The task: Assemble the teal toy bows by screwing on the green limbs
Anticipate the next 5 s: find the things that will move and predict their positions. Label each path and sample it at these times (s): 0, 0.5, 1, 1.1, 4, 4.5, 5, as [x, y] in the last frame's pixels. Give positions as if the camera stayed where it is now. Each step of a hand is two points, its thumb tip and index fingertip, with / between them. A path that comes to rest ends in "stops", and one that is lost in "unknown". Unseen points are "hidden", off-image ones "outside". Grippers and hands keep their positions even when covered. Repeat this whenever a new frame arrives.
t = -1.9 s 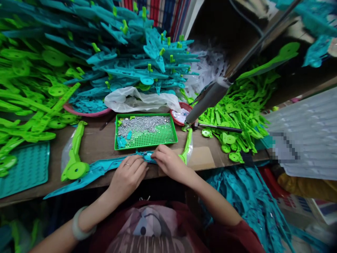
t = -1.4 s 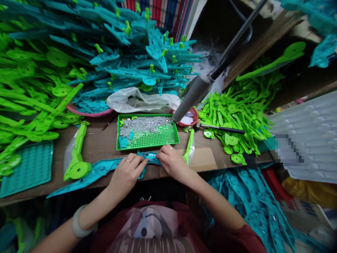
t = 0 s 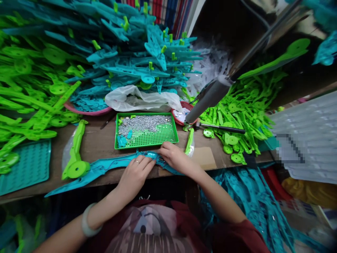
teal bow half-shell with open interior: [136, 156] [135, 157] [135, 156] [135, 156] hidden hidden [137, 217]
teal bow outer shell: hidden hidden hidden hidden hidden [139, 38] outside
left hand: [149, 167]/[155, 161] [150, 164]/[155, 159] [151, 163]/[155, 160] [151, 163]/[155, 161] [181, 18]/[172, 19] [150, 31]/[144, 32] [136, 83]/[142, 72]
right hand: [159, 154]/[158, 157] [167, 159]/[165, 158] [170, 160]/[168, 161] [169, 162]/[169, 165] unknown

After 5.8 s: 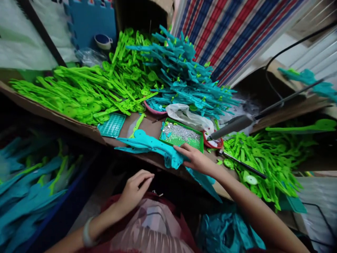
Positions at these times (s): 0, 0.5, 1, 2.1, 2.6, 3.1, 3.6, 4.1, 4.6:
teal bow outer shell: [171, 156] [171, 157] [170, 154] [169, 152] [171, 153] [172, 154] [173, 156] [178, 156] [181, 159]
left hand: [150, 180]/[154, 180] [137, 177]/[141, 175] [170, 178]/[177, 173] [174, 165]/[181, 156] [176, 165]/[181, 156] [175, 168]/[182, 156] [169, 168]/[180, 163] [175, 171]/[186, 162] [180, 171]/[189, 165]
right hand: [184, 161]/[173, 147] [179, 159]/[168, 147] [180, 161]/[180, 153] [178, 180]/[177, 169] [176, 178]/[182, 168] [199, 185]/[202, 176] [225, 177]/[222, 173] [229, 168]/[227, 163] [215, 133]/[214, 122]

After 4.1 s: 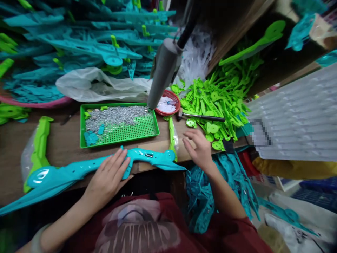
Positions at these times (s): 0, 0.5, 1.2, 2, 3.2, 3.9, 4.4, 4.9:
teal bow outer shell: [122, 156] [129, 156] [132, 158] [132, 156] [124, 160] [134, 159] stops
gray electric screwdriver: [164, 72] [153, 75] [152, 85] [148, 92] hidden [150, 85] [143, 92] [118, 142]
left hand: [128, 173]/[133, 159] [131, 172]/[140, 159] [136, 138]/[133, 124] [129, 176]/[140, 166] [130, 176]/[139, 171] [141, 136]/[134, 126] [133, 174]/[138, 163] [128, 172]/[135, 163]
right hand: [185, 138]/[182, 133] [144, 108]/[140, 86] [140, 98]/[144, 91] [137, 103]/[142, 98] unknown

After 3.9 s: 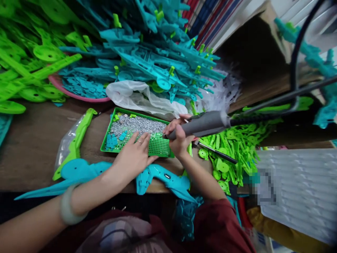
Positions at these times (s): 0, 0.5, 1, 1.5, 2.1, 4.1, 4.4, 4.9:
teal bow outer shell: [145, 177] [144, 171] [144, 174] [142, 170] [144, 173] [144, 176] [147, 177] [147, 177]
gray electric screwdriver: [201, 125] [188, 124] [201, 198] [180, 232] [190, 125] [196, 171] [208, 132] [191, 124]
left hand: [158, 155]/[153, 141] [139, 195]/[148, 184] [136, 192]/[146, 184] [135, 193]/[147, 184] [138, 191]/[146, 184] [142, 190]/[148, 178] [122, 134]/[127, 136] [118, 133]/[120, 138]
right hand: [175, 126]/[181, 117] [168, 125]/[172, 118] [161, 204]/[166, 177] [146, 228]/[141, 206] [163, 128]/[167, 121] [179, 175]/[174, 156] [194, 134]/[197, 125] [181, 126]/[183, 119]

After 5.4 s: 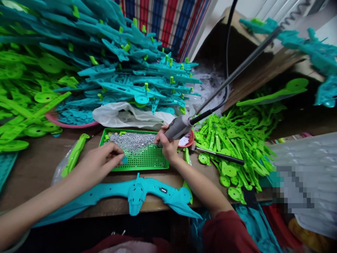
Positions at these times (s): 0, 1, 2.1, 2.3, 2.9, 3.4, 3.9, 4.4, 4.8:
teal bow outer shell: [137, 192] [137, 192] [139, 193] [138, 194] [136, 195] [135, 194] [129, 196] [129, 198] [129, 200]
gray electric screwdriver: [176, 131] [164, 121] [171, 122] [196, 132] [201, 188] [186, 196] [181, 128] [181, 127] [174, 123]
small teal cover plate: [124, 160] [165, 190] [162, 189] [162, 190] hidden hidden [151, 191] stops
left hand: [125, 157]/[122, 159] [164, 187]/[162, 188] [164, 208]/[166, 195] [161, 210]/[167, 194] [160, 217]/[167, 198] [159, 219]/[164, 212] [164, 209]/[169, 196] [174, 214]/[180, 204] [173, 220]/[180, 213]
right hand: [160, 133]/[163, 128] [156, 133]/[160, 127] [156, 133]/[160, 129] [170, 143]/[172, 133] [165, 192]/[170, 173] [154, 215]/[149, 187] [154, 134]/[159, 126] [154, 132]/[157, 125] [153, 129]/[158, 124]

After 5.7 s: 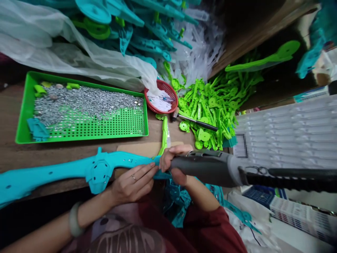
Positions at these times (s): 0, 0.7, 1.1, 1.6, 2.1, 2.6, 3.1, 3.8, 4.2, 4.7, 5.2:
teal bow outer shell: [99, 171] [88, 173] [87, 176] [73, 179] [78, 184] [73, 172] [74, 172] [71, 171] [65, 177] stops
gray electric screwdriver: [205, 167] [146, 54] [116, 43] [116, 43] [116, 43] [187, 97] [198, 179] [203, 216] [248, 145] [210, 135] [189, 106]
small teal cover plate: [128, 160] [128, 160] [125, 170] [114, 176] [114, 177] [104, 163] [106, 164] stops
green bow limb with clear blade: [165, 136] [165, 136] [166, 146] [166, 170] [171, 171] [164, 160] [169, 150] [162, 155] [160, 167] stops
left hand: [151, 181]/[153, 180] [140, 196]/[150, 193] [148, 171]/[154, 165] [147, 189]/[141, 184] [149, 192]/[146, 187] [152, 182]/[151, 177] [152, 180]/[153, 176] [151, 181]/[147, 190] [138, 213]/[139, 208] [133, 110]/[134, 115] [128, 120]/[132, 115]
right hand: [171, 171]/[174, 153] [184, 118]/[167, 107] [160, 167]/[159, 166] [162, 188]/[160, 175] [178, 132]/[179, 135] [156, 139]/[151, 111] [161, 183]/[165, 162] [142, 210]/[151, 187] [198, 161]/[191, 136] [176, 145]/[179, 126] [163, 102]/[169, 91]

